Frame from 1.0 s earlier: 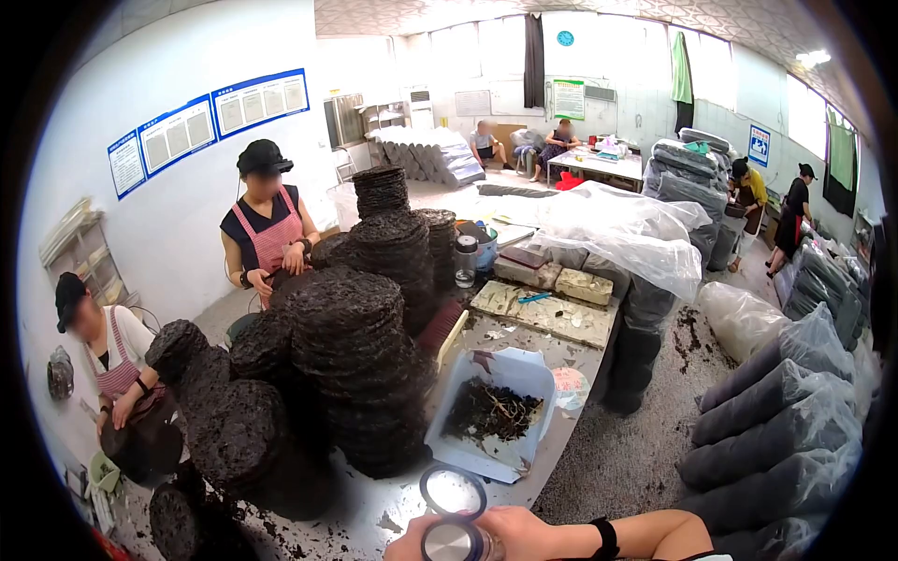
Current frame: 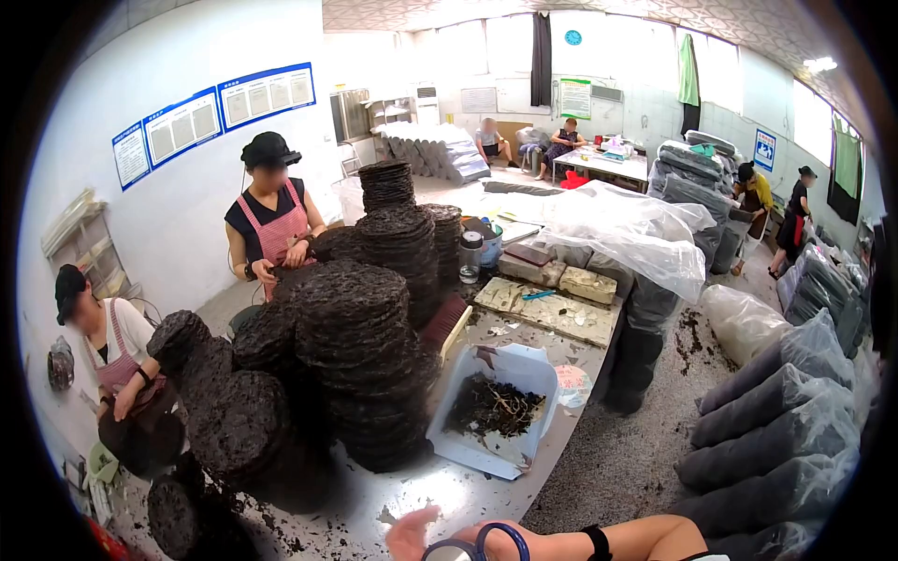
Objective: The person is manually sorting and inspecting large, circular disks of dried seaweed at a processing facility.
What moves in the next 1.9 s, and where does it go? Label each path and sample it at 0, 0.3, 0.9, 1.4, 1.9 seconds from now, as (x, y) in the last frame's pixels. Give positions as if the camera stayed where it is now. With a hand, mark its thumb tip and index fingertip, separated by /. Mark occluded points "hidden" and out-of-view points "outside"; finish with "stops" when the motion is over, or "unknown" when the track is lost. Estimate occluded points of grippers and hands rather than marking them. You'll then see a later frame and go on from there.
left hand: outside/(414, 510) outside/(399, 524) outside/(417, 536) outside/(408, 535) outside/(441, 539)

